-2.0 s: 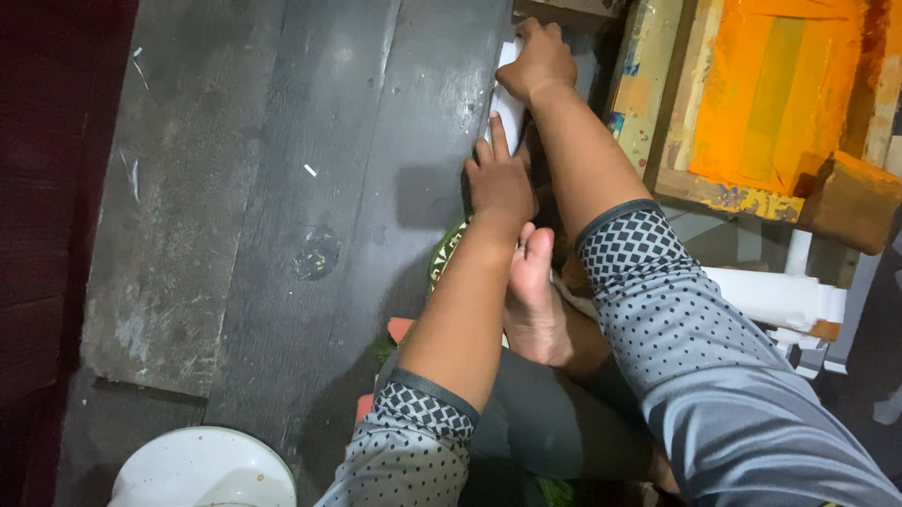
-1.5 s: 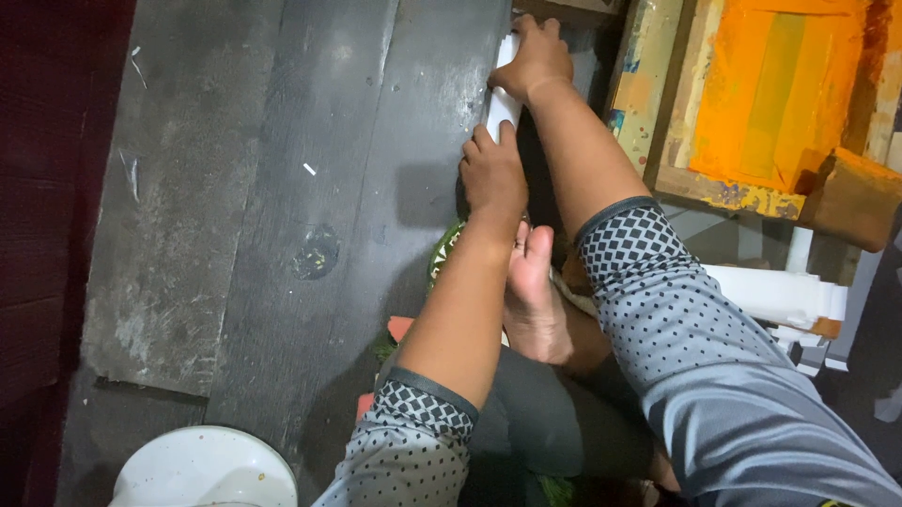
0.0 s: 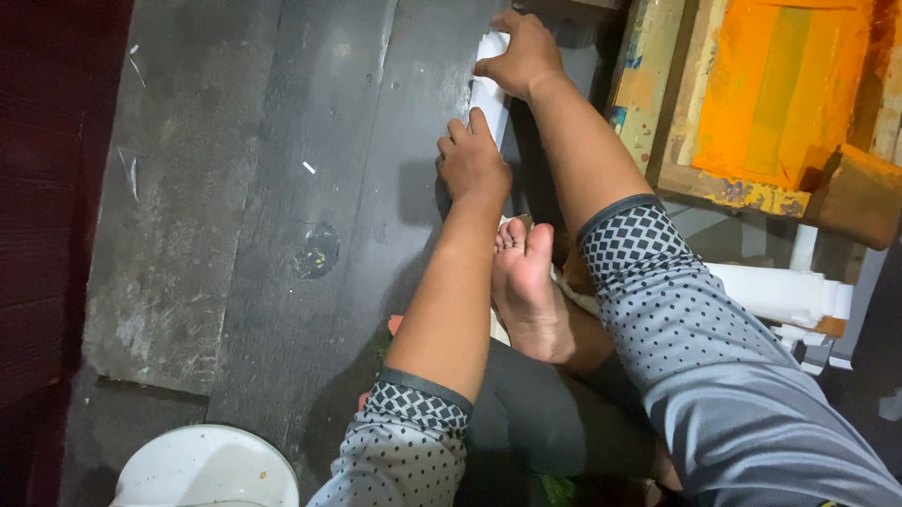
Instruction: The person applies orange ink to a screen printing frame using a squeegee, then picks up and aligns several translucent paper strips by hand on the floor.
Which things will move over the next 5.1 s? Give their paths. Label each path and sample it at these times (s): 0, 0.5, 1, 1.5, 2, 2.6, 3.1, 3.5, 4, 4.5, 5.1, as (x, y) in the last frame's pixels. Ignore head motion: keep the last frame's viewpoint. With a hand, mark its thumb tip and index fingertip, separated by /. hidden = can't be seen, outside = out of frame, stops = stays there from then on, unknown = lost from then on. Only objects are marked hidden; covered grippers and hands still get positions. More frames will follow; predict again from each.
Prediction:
stack of white paper strips: (488, 96) (481, 97) (486, 98) (478, 127) stops
stack of white paper strips: (761, 292) (761, 292) (761, 292) (761, 292) (761, 292) (731, 297) (779, 311) (749, 304) stops
single translucent paper strip: hidden hidden hidden hidden hidden hidden (848, 326) (883, 312) (834, 271) (841, 254) (817, 259)
left hand: (498, 165)/(476, 120) (492, 156)/(469, 118) (513, 147)/(478, 101) (627, 222)/(613, 161) (698, 359)/(710, 299) (662, 319)/(665, 278) (741, 341)/(735, 289) (796, 290)/(792, 267) (840, 317)/(821, 291) (889, 333)/(859, 300) (770, 248)/(755, 239)
right hand: (474, 69)/(492, 20) (470, 68)/(488, 15) (502, 11)/outside (770, 164)/(823, 100) outside (827, 350)/(839, 304) outside outside outside (855, 335)/(855, 309) outside

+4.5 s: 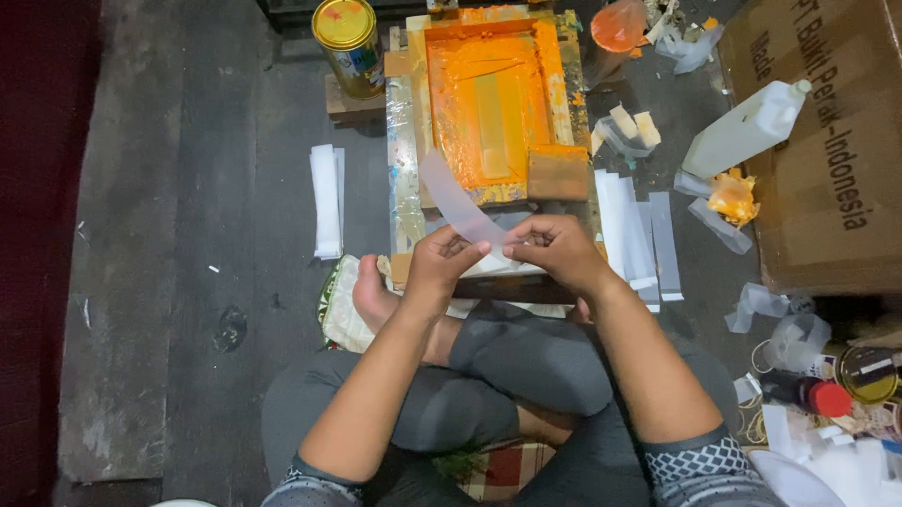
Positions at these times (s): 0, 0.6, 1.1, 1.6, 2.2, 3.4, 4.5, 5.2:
single translucent paper strip: (464, 207) (453, 214) (485, 197) (545, 211) (516, 204) (496, 209) (448, 252) (437, 249)
left hand: (500, 243)/(489, 230) (430, 217)/(423, 214) (408, 209)/(405, 210) (467, 236)/(461, 232) (439, 224)/(433, 227) (427, 217)/(417, 207) (484, 251)/(468, 193) (459, 230)/(472, 190)
right hand: (506, 252)/(502, 237) (523, 239)/(520, 230) (560, 200)/(564, 199) (529, 227)/(528, 224) (564, 194)/(559, 216) (560, 197)/(575, 182) (510, 246)/(521, 231) (511, 238)/(521, 221)

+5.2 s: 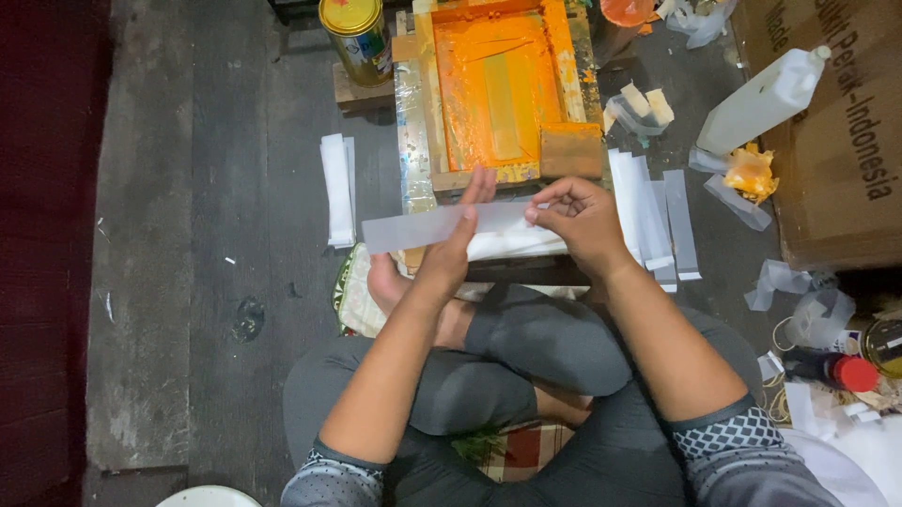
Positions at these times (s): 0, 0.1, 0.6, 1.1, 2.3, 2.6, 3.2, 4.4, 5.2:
single translucent paper strip: (451, 227) (462, 210) (510, 185) (529, 173) (522, 188) (500, 185) (480, 179) (437, 172) (460, 236)
left hand: (474, 203)/(484, 166) (446, 193)/(456, 162) (428, 187)/(441, 163) (439, 194)/(473, 194) (445, 194)/(462, 206) (420, 188)/(440, 203) (411, 187)/(426, 174) (451, 217)/(452, 211) (451, 263)/(458, 245)
right hand: (525, 214)/(534, 196) (534, 206)/(544, 187) (579, 172)/(596, 158) (572, 189)/(562, 155) (567, 173)/(557, 161) (567, 168)/(559, 158) (538, 198)/(547, 184) (550, 201)/(561, 157) (561, 177)/(563, 145)

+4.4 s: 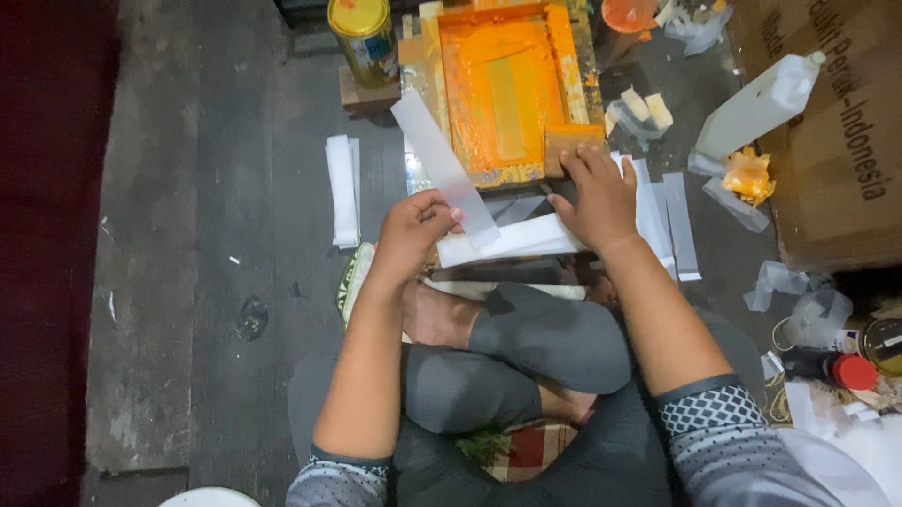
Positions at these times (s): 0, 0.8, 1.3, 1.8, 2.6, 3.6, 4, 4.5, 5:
single translucent paper strip: (444, 169) (466, 231) (509, 217) (497, 154) (508, 142) (510, 187) stops
wooden squeegee: (572, 146) (576, 145) (623, 44) outside (603, 5) (590, 108) (568, 137) (516, 94) (491, 100)
wooden screen printing frame with orange ink: (507, 90) (507, 90) (518, 41) (510, 10) (509, 24) (513, 73) (501, 87) stops
left hand: (459, 212)/(459, 206) (459, 256)/(466, 239) (475, 236)/(489, 198) (493, 189)/(483, 161) (530, 216)/(513, 181) (489, 238)/(489, 214) (503, 257)/(489, 205) (487, 259)/(487, 228) (482, 253)/(486, 228)
right hand: (553, 199)/(564, 156) (564, 176)/(566, 144) (576, 101)/(598, 57) (578, 48)/outside (575, 69)/(597, 27) (565, 162)/(552, 105) (550, 178)/(542, 123) (528, 87)/(511, 75) (505, 122)/(477, 88)

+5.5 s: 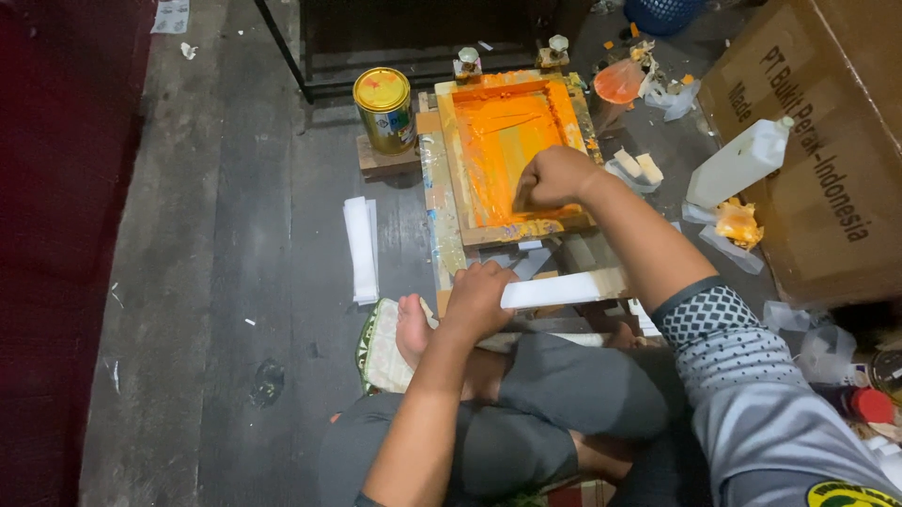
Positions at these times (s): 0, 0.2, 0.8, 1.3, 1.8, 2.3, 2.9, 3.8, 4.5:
wooden squeegee: (541, 194) (527, 169) (522, 179) (529, 178) (521, 165) (536, 187) (517, 162) (514, 153) (556, 219)
right hand: (538, 190)/(524, 193) (523, 162)/(512, 159) (517, 201)/(499, 170) (522, 179)/(515, 172) (511, 189)/(501, 164) (523, 179)/(522, 185) (508, 182)/(492, 149) (501, 163)/(493, 147) (568, 225)/(551, 205)

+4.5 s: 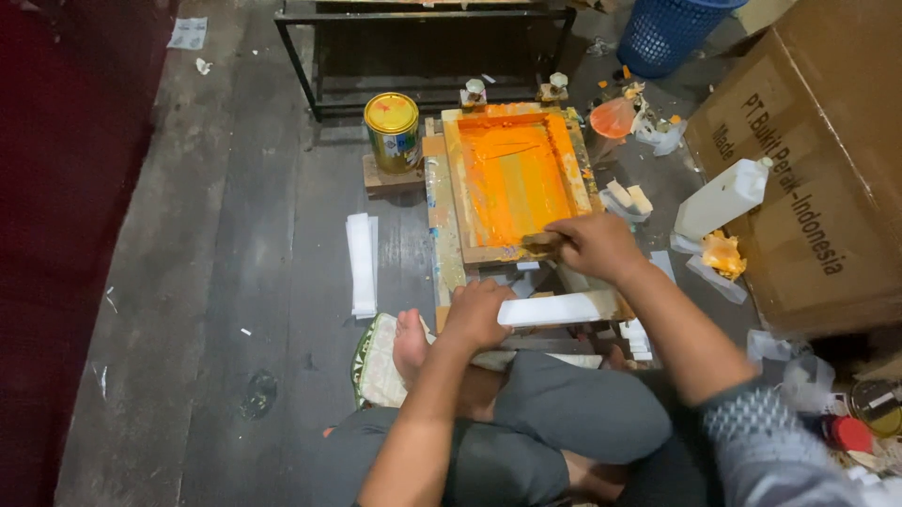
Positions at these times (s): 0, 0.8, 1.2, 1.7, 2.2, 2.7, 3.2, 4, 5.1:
single translucent paper strip: (527, 265) (527, 265) (527, 265) (529, 224) (539, 267) (547, 306) (575, 320) (597, 279) (592, 282)
wooden squeegee: (552, 241) (584, 232) (598, 203) (610, 165) (602, 201) (591, 234) (601, 235) stops
wooden screen printing frame with orange ink: (517, 180) (517, 180) (521, 165) (531, 148) (530, 164) (528, 185) stops
left hand: (512, 329)/(512, 301) (523, 331)/(521, 300) (531, 301)/(521, 285) (541, 267)/(544, 240) (532, 312)/(544, 299) (543, 347)/(547, 332) (587, 383)/(606, 380) (584, 336)/(567, 337) (611, 299)/(595, 294)
right hand: (564, 246)/(548, 227) (576, 258)/(571, 215) (590, 232)/(598, 199) (595, 199)/(624, 156) (592, 235)/(607, 182) (593, 243)/(594, 217) (585, 342)/(571, 335) (597, 320)/(594, 310) (639, 283)/(636, 278)

